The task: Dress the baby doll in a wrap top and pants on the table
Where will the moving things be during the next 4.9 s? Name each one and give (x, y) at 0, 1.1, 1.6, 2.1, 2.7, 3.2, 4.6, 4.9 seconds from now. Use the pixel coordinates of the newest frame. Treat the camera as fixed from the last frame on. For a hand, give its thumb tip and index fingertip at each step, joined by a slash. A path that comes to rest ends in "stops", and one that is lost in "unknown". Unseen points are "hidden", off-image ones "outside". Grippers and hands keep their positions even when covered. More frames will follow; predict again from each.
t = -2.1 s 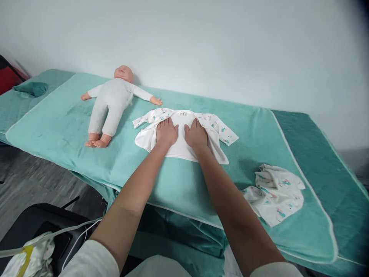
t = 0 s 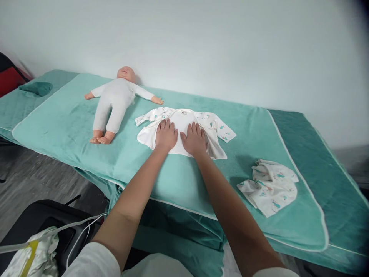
left hand: (176, 130)/(173, 123) (145, 123)/(139, 112) (154, 128)/(152, 124) (149, 127)/(148, 125) (155, 132)/(160, 130) (161, 140)/(165, 138) (175, 148)/(169, 154) (173, 147)/(168, 153)
right hand: (183, 133)/(190, 125) (165, 120)/(165, 114) (165, 116)/(169, 106) (166, 115)/(171, 109) (161, 117)/(160, 108) (154, 120)/(154, 111) (219, 125)/(219, 123) (223, 129)/(227, 125)

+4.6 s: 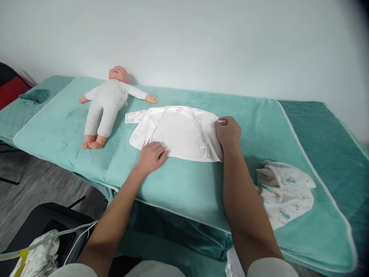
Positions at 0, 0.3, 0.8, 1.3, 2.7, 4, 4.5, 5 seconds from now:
baby doll: (107, 102) (107, 102) (107, 102) (107, 102) (107, 102) (131, 108) (179, 130) (178, 131)
left hand: (167, 151)/(163, 157) (165, 149)/(161, 156) (165, 149)/(161, 156) (164, 148)/(160, 155) (151, 147)/(150, 155) (121, 114)/(125, 110) (171, 135)/(170, 129) (161, 131)/(166, 130)
right hand: (217, 123)/(217, 120) (223, 127)/(227, 122) (240, 123)/(242, 113) (202, 128)/(208, 119) (201, 127)/(202, 116) unknown

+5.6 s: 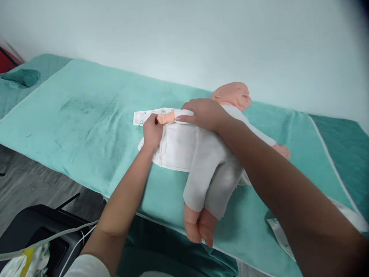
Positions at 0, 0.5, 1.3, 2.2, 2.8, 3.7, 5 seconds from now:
baby doll: (214, 151) (214, 151) (217, 145) (203, 145) (203, 145) (203, 145) (189, 134)
white patterned wrap top: (178, 145) (177, 145) (175, 142) (181, 128) (190, 125) (185, 136) (204, 147)
left hand: (162, 120)/(163, 122) (159, 117)/(160, 120) (161, 120)/(162, 120) (189, 103)/(194, 102) (205, 130)/(211, 133) (126, 126)/(126, 113) (227, 121)/(239, 117)
right hand: (178, 117)/(183, 116) (176, 119)/(185, 119) (246, 123)/(248, 130) (215, 131)/(216, 124) (213, 130)/(213, 128) (251, 124)/(252, 126) (225, 133)/(236, 138)

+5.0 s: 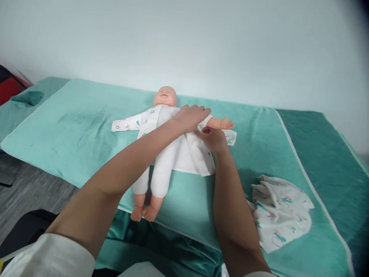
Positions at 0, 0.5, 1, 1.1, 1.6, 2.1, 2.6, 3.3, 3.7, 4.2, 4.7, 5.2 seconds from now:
white patterned wrap top: (182, 146) (186, 146) (183, 143) (185, 142) (154, 142) (128, 146) (131, 145) (144, 128) (148, 127) (138, 129) (139, 131) (147, 131)
left hand: (193, 122)/(203, 118) (189, 123)/(191, 122) (192, 114)/(197, 109) (194, 114)/(199, 113) (158, 110)/(164, 110) (164, 151)/(169, 144) (139, 147)/(141, 139) (149, 120)/(152, 113) (146, 125)/(150, 123) (146, 127)/(148, 127) (141, 127)/(141, 128) (141, 132)/(142, 131)
right hand: (196, 132)/(204, 135) (228, 118)/(231, 124) (203, 119)/(196, 116) (197, 124)/(197, 113) (184, 140)/(175, 131) (177, 131)/(182, 142) (190, 137)/(191, 140) (181, 123)/(190, 131) (184, 130)/(191, 129) (174, 144)/(182, 138) (181, 147)/(184, 150) (182, 152)/(187, 155)

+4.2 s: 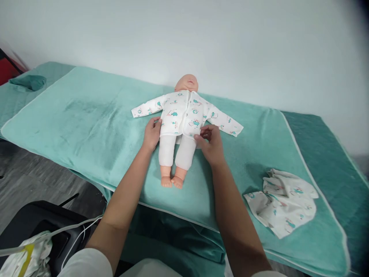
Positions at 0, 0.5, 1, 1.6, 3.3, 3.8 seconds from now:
white patterned wrap top: (183, 113) (186, 115) (196, 115) (189, 134) stops
white patterned baby pants: (284, 202) (284, 202) (284, 202) (279, 187) (152, 172) (144, 170)
left hand: (162, 119)/(163, 119) (157, 119)/(156, 120) (157, 124)/(157, 123) (154, 140)/(158, 138) unknown
right hand: (193, 136)/(201, 131) (200, 140)/(203, 143) (201, 145)/(205, 148) (260, 199)/(282, 194) (162, 151)/(170, 154) (166, 166)/(182, 161)

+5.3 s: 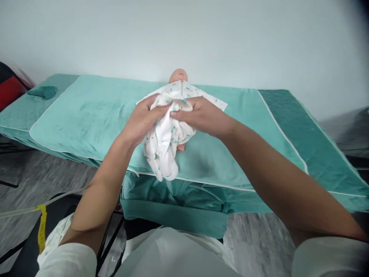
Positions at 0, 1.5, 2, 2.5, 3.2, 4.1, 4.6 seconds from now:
white patterned baby pants: (166, 135) (174, 128) (177, 131) (177, 133) (175, 155) (178, 144) (180, 137)
left hand: (168, 100)/(165, 97) (174, 124)/(174, 117) (175, 107)/(178, 109) unknown
right hand: (167, 118)/(174, 121) (184, 88)/(172, 95) (184, 102)/(172, 106) (199, 113)/(184, 117) (183, 147)/(183, 146) (195, 138)/(190, 134) (196, 130)/(197, 125)

